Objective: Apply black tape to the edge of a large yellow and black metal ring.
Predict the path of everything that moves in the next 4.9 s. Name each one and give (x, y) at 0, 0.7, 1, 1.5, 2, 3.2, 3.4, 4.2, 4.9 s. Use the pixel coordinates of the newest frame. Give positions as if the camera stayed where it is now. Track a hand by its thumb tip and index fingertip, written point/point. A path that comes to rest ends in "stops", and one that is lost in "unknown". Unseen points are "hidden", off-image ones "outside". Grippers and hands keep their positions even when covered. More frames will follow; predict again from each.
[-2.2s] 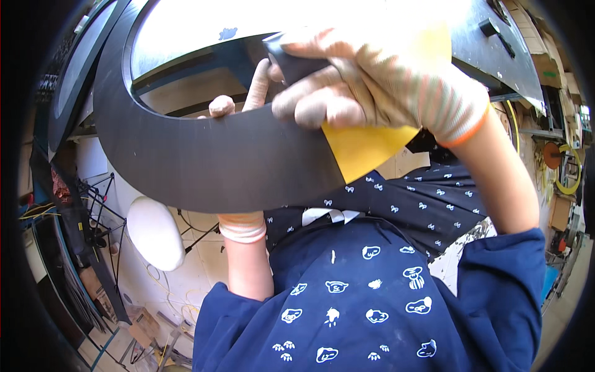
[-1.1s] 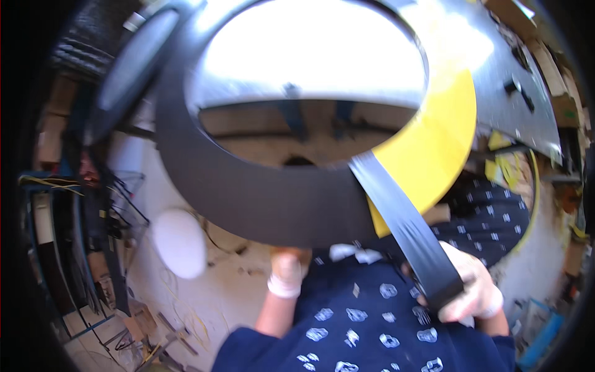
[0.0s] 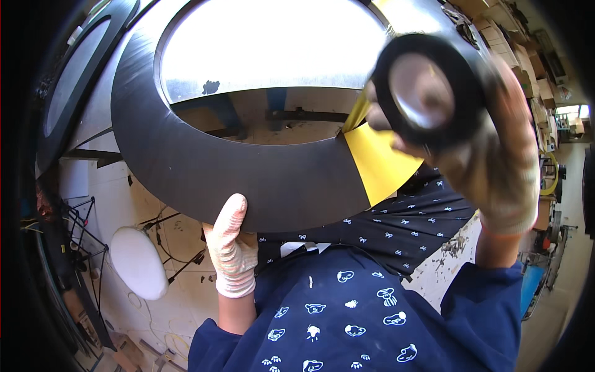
large yellow and black ring: (274, 184) (276, 183) (284, 178) (290, 164) (284, 175) (264, 192) (272, 185) (280, 197) (285, 189)
roll of black tape: (430, 91) (378, 46) (449, 199) (405, 256) hidden (316, 114) (358, 128) (317, 115) hidden
left hand: (232, 201)/(231, 186) (226, 203)/(231, 183) (222, 196)/(228, 181) (209, 180)/(218, 161) (185, 198)/(189, 198) (305, 176)/(295, 129) (306, 169)/(295, 132) (298, 192)/(279, 156) (314, 180)/(306, 135)
right hand: (517, 72)/(428, 45) (492, 78)/(454, 57) (517, 226)/(454, 159) (401, 279)/(389, 262) (340, 226)/(333, 212) (346, 106)/(301, 127) (368, 187)/(328, 148) (430, 206)/(393, 197) (335, 190)/(333, 171)

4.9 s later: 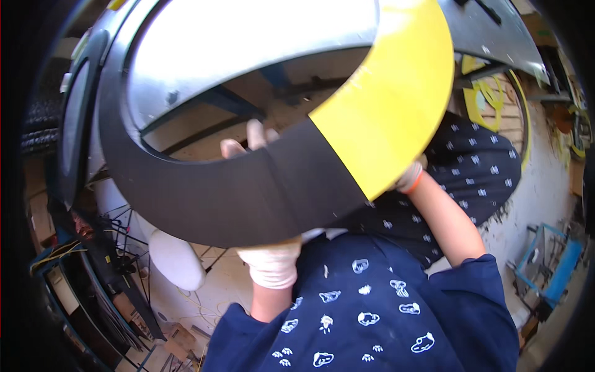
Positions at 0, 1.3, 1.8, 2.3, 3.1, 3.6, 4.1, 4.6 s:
large yellow and black ring: (274, 188) (256, 188) (285, 171) (282, 186) (296, 181) (272, 187) (283, 184) (283, 193)
roll of black tape: hidden (292, 98) (307, 95) (319, 93) (327, 102) (303, 93) (307, 94) (310, 95)
left hand: (310, 171)/(287, 126) (261, 167)/(260, 111) (291, 161)/(266, 119) (297, 154)/(272, 123) (286, 160)/(271, 118) (239, 165)/(258, 122) (212, 173)/(233, 137) (221, 182)/(234, 158)
right hand: (349, 173)/(344, 151) (366, 95)/(321, 105) (342, 225)/(340, 213) (481, 184)/(412, 146) (354, 161)/(350, 134) (364, 72)/(322, 97) (323, 190)/(320, 162) (435, 115)/(367, 111)

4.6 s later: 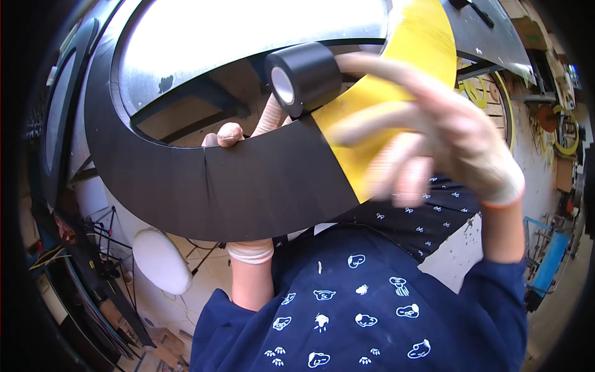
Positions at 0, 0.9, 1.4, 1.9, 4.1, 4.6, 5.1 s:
large yellow and black ring: (274, 184) (282, 186) (273, 207) (245, 189) (286, 184) (294, 180) (314, 171)
roll of black tape: (304, 78) (307, 79) (305, 109) (269, 99) (317, 83) (314, 73) (317, 82)
left hand: (205, 174)/(220, 147) (308, 150)/(283, 109) (301, 168)/(270, 114) (296, 171)/(280, 109) (292, 147)/(263, 100) (332, 139)/(320, 89) (280, 165)/(286, 128)
right hand: (446, 94)/(367, 95) (457, 136)/(401, 104) (436, 157)/(406, 144) (318, 41)/(269, 100) (361, 161)/(351, 135) (299, 54)/(278, 100) (371, 93)/(339, 88)

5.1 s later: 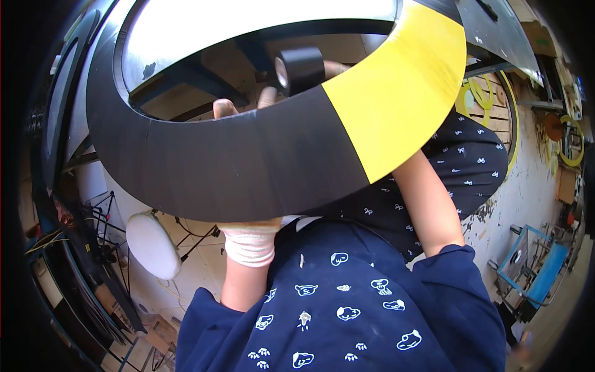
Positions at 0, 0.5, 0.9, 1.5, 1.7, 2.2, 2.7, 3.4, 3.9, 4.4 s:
large yellow and black ring: (279, 160) (239, 161) (196, 166) (234, 142) (241, 144) (232, 160) (234, 157) (248, 153) (219, 163) (253, 156)
roll of black tape: (300, 70) (258, 60) (181, 87) (327, 236) (308, 192) (253, 61) (234, 68) (278, 55) (253, 52) hidden
left hand: (241, 153)/(251, 115) (201, 154)/(214, 123) (191, 142)/(202, 82) (243, 128)/(219, 83) (245, 135)/(219, 91) (254, 145)/(217, 98) (275, 130)/(235, 86) (254, 140)/(218, 103) (254, 138)/(215, 85) (249, 130)/(252, 84)
right hand: (356, 81)/(324, 76) (409, 124)/(379, 128) (213, 40)/(220, 57) (316, 255)/(311, 237) (316, 124)/(295, 113) (387, 125)/(389, 158) (234, 37)/(218, 74) (328, 122)/(323, 99) (276, 30)/(252, 69) (319, 141)/(311, 112)

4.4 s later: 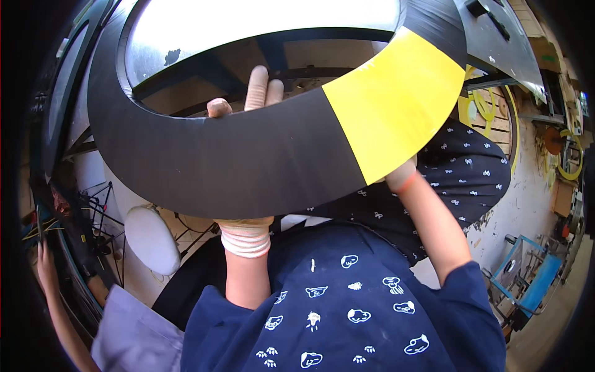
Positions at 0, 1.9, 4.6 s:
large yellow and black ring: (279, 158) (271, 186) (287, 167)
roll of black tape: hidden (349, 96) (325, 66)
left hand: (275, 131)/(286, 86) (330, 155)/(310, 108) (259, 145)/(289, 103)
right hand: (338, 147)/(333, 118) (445, 142)/(426, 121) (363, 103)/(343, 67)

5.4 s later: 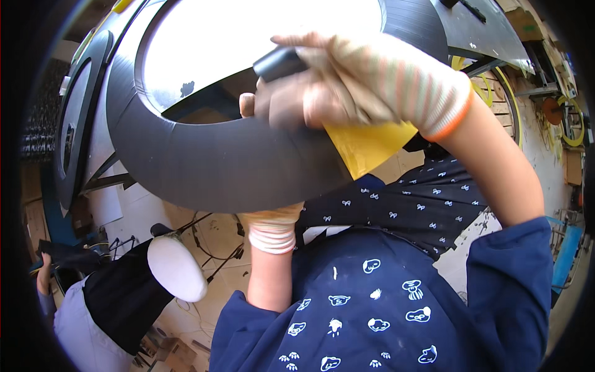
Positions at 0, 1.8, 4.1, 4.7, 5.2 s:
large yellow and black ring: (270, 169) (291, 173) (285, 177) (299, 172) (302, 168)
roll of black tape: (281, 67) hidden (312, 64) (307, 88) (307, 70)
left hand: (273, 149)/(282, 92) (201, 166)/(207, 135) (229, 153)/(250, 122) (240, 157)/(257, 139) (300, 148)/(300, 112)
right hand: (311, 90)/(265, 80) (349, 172)/(343, 155) (349, 43)/(308, 77) (359, 124)/(345, 106) (320, 44)/(292, 66)

